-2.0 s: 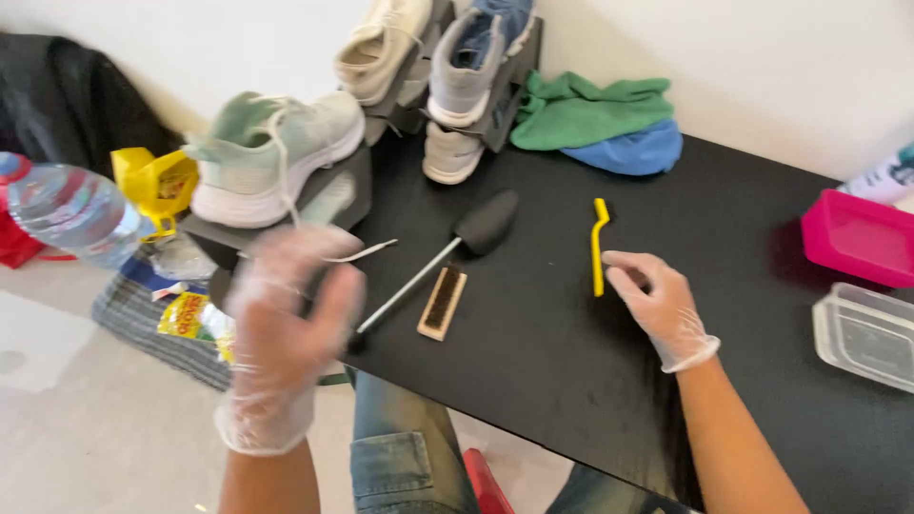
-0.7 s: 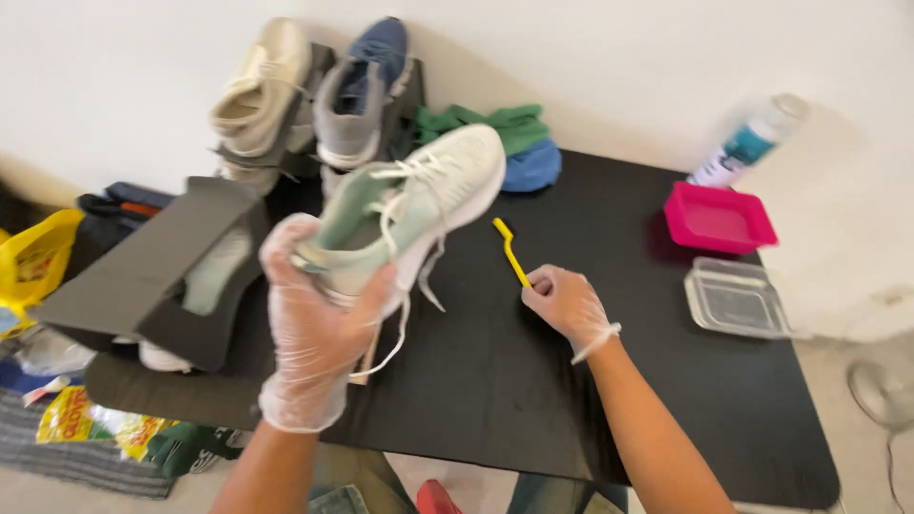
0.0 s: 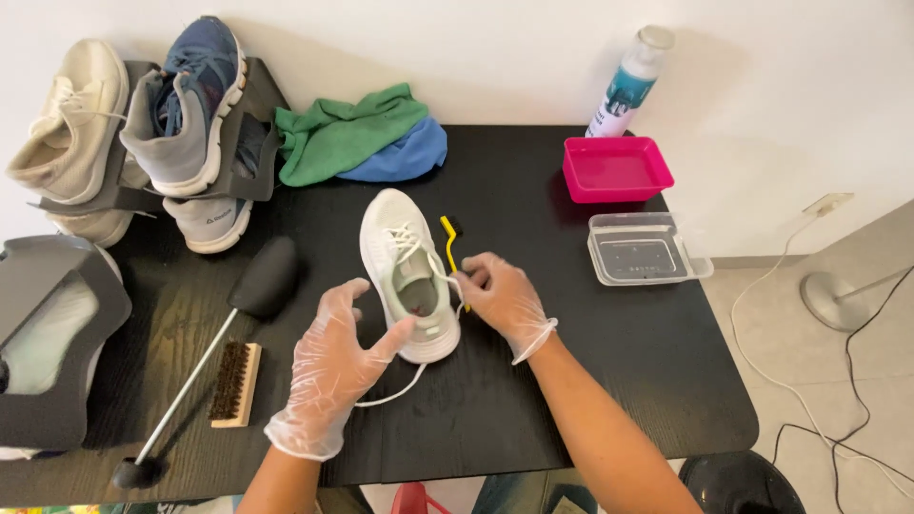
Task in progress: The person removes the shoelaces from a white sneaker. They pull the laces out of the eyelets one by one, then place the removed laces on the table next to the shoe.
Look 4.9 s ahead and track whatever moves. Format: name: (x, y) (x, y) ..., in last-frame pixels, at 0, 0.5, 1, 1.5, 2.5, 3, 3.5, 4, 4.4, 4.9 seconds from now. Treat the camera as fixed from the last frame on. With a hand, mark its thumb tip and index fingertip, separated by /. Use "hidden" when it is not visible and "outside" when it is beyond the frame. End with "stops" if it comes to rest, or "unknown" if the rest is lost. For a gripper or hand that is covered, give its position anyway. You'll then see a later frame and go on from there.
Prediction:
white sneaker with mint lining: (408, 274) (431, 266) (424, 253) (421, 267) (415, 268) (423, 271) (427, 270) (428, 272) (425, 278) (428, 260)
white shoelace: (406, 246) (437, 235) (448, 253) (425, 232) (419, 240) (433, 241) (436, 239) (429, 242) (455, 276) (420, 252)
left hand: (419, 324)/(365, 289) (441, 274)/(403, 241) (397, 248)/(416, 232) (409, 217)/(415, 239) unknown
right hand: (451, 279)/(464, 269) (452, 293)/(471, 305) (478, 264)/(484, 289) (433, 266)/(451, 238) (444, 282)/(439, 237) (459, 283)/(437, 247) (451, 249)/(458, 256) (437, 247)/(452, 248) (436, 247)/(445, 249) (445, 247)/(444, 238)

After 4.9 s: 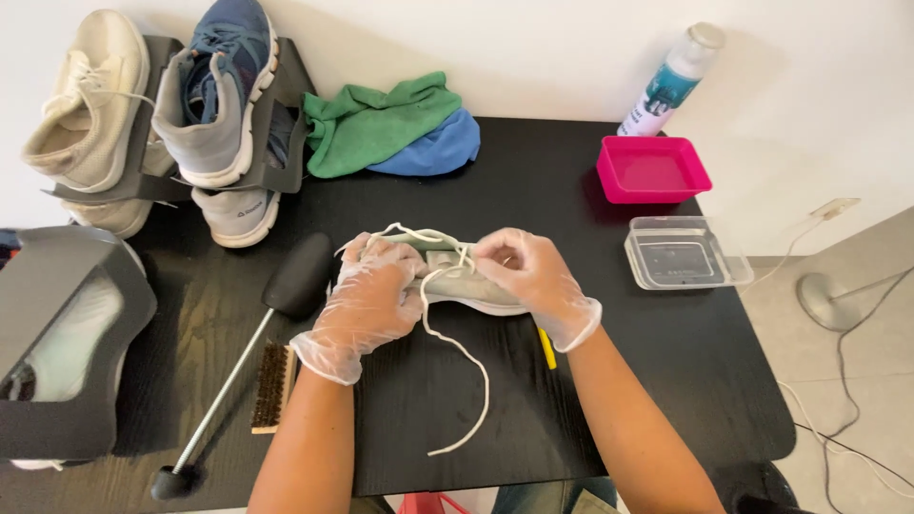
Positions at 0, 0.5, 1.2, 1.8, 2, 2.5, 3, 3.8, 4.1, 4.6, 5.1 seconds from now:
white shoelace: (446, 271) (440, 287) (446, 286) (465, 291) (458, 298) (458, 289) (451, 287) (476, 301) (455, 287) (454, 295) (448, 294)
left hand: (420, 298)/(420, 287) (436, 288)/(433, 288) (438, 272)/(426, 278) (437, 267)/(425, 272) (438, 267)/(425, 272) (438, 273)/(427, 277) (438, 276)/(428, 279) (435, 267)/(425, 275) (447, 293)/(441, 281) (420, 275)/(425, 249) (428, 280)/(437, 277)
right hand: (473, 267)/(471, 257) (445, 281)/(453, 279) (450, 298)/(450, 277) (471, 321)/(475, 340) (470, 354)/(461, 365) (453, 317)/(462, 315) (438, 295)/(454, 280) (474, 424)/(473, 418) (473, 289)/(474, 282) (460, 281)/(457, 275) (459, 278)/(463, 284)

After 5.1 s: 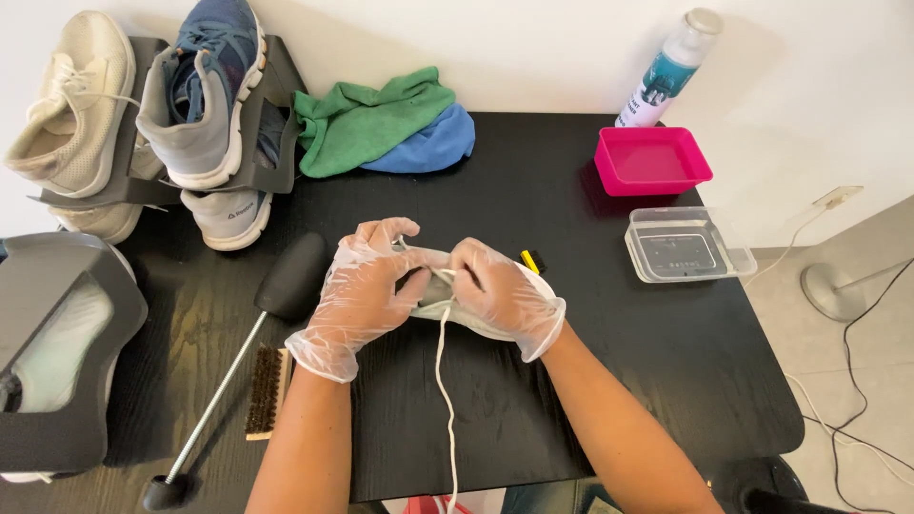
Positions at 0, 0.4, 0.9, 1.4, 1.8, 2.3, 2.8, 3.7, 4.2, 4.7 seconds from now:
white sneaker with mint lining: (446, 290) (452, 298) (457, 299) (461, 293) (456, 289) (444, 276) (452, 321) (456, 305) stops
white shoelace: (446, 293) (458, 291) (466, 288) (477, 275) (478, 268) (468, 258) (466, 301) (471, 291) (470, 292) (465, 298)
left hand: (423, 278)/(433, 275) (434, 274)/(438, 271) (429, 272)/(436, 272) (431, 269)/(434, 268) (433, 268)/(432, 263) (423, 263)/(421, 256) (423, 282)/(427, 279) (458, 323)/(448, 321) (456, 322)/(450, 320) (463, 321)/(457, 309)
right hand: (456, 275)/(460, 282) (452, 278)/(474, 287) (479, 268)/(473, 276) (548, 232)/(551, 265) (564, 239)/(582, 257) (571, 208)/(583, 183) (539, 229)/(589, 184) (485, 275)/(474, 272) (483, 273)/(479, 272) (483, 294)/(465, 290)

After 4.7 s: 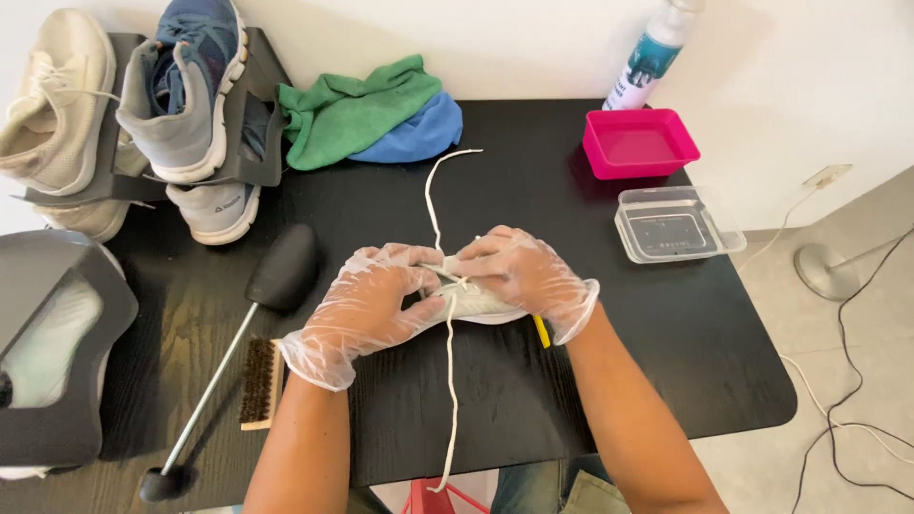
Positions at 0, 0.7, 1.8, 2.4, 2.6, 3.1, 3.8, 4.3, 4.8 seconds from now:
white shoelace: (456, 283) (469, 271) (479, 269) (467, 255) (463, 272) (474, 268) (446, 248) (454, 263) (449, 241)
left hand: (453, 303)/(447, 293) (448, 305)/(440, 311) (449, 308)/(439, 317) (455, 305)/(450, 297) (451, 306)/(453, 297) (454, 288)/(447, 281) (427, 268)/(418, 258) (428, 266)/(420, 269) (421, 243)/(411, 248)
right hand: (473, 278)/(455, 274) (505, 260)/(480, 206) (540, 211)/(527, 212) (476, 272)/(450, 267) (468, 275)/(469, 275) (511, 217)/(524, 195) (448, 269)/(451, 277) (472, 265)/(475, 288) (452, 257)/(454, 258)

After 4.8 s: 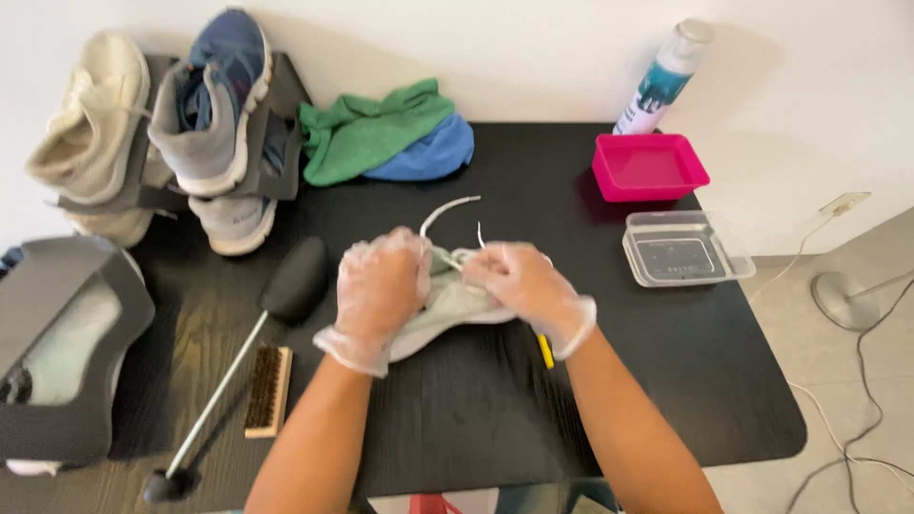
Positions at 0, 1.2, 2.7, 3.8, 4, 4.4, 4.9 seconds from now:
white sneaker with mint lining: (448, 298) (452, 253) (432, 255) (447, 263) stops
white shoelace: (457, 258) (473, 228) (453, 251) (455, 247) (459, 244) (444, 251) (450, 255)
left hand: (430, 260)/(419, 264) (434, 227)/(444, 208) (424, 221)/(437, 215) (432, 256)/(438, 243) (426, 265)/(430, 256) (431, 267)/(429, 223) (419, 267)/(431, 243)
right hand: (459, 274)/(461, 276) (476, 185)/(485, 185) (465, 236)/(452, 238) (471, 223)/(473, 232) (476, 242)/(466, 213) (451, 257)/(444, 260) (465, 231)/(448, 243)

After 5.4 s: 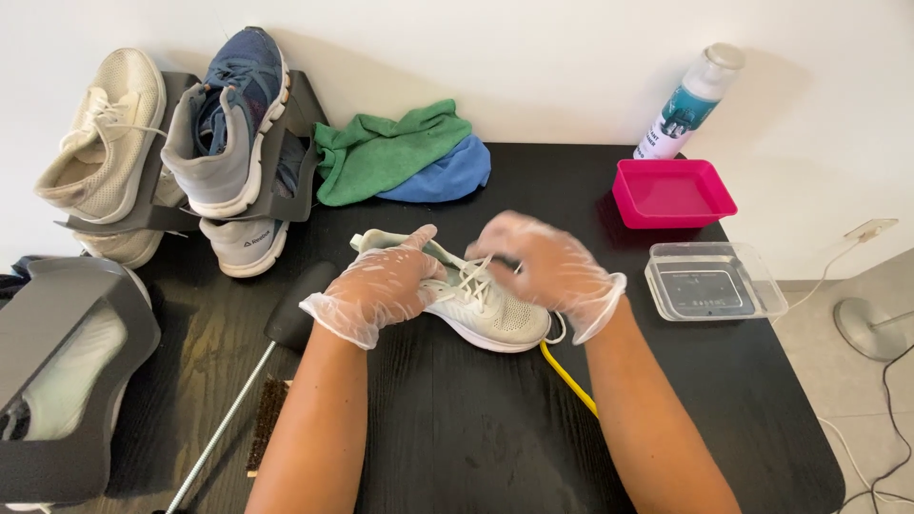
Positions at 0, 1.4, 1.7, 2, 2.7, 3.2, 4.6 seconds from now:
white sneaker with mint lining: (463, 294) (464, 296) (454, 298) stops
white shoelace: (476, 278) (497, 272) (480, 279) (482, 245) (484, 254) (477, 247) (466, 268)
left hand: (436, 299)/(447, 269) (448, 293)/(448, 283) (436, 287)/(449, 249) (439, 289)/(438, 256) (444, 296)/(445, 260) (442, 306)/(447, 269) (441, 308)/(448, 267)
right hand: (491, 265)/(473, 258) (534, 227)/(548, 211) (458, 286)/(466, 294) (460, 278)/(466, 279) (479, 286)/(495, 299) (455, 276)/(464, 284) (498, 329)/(505, 333)

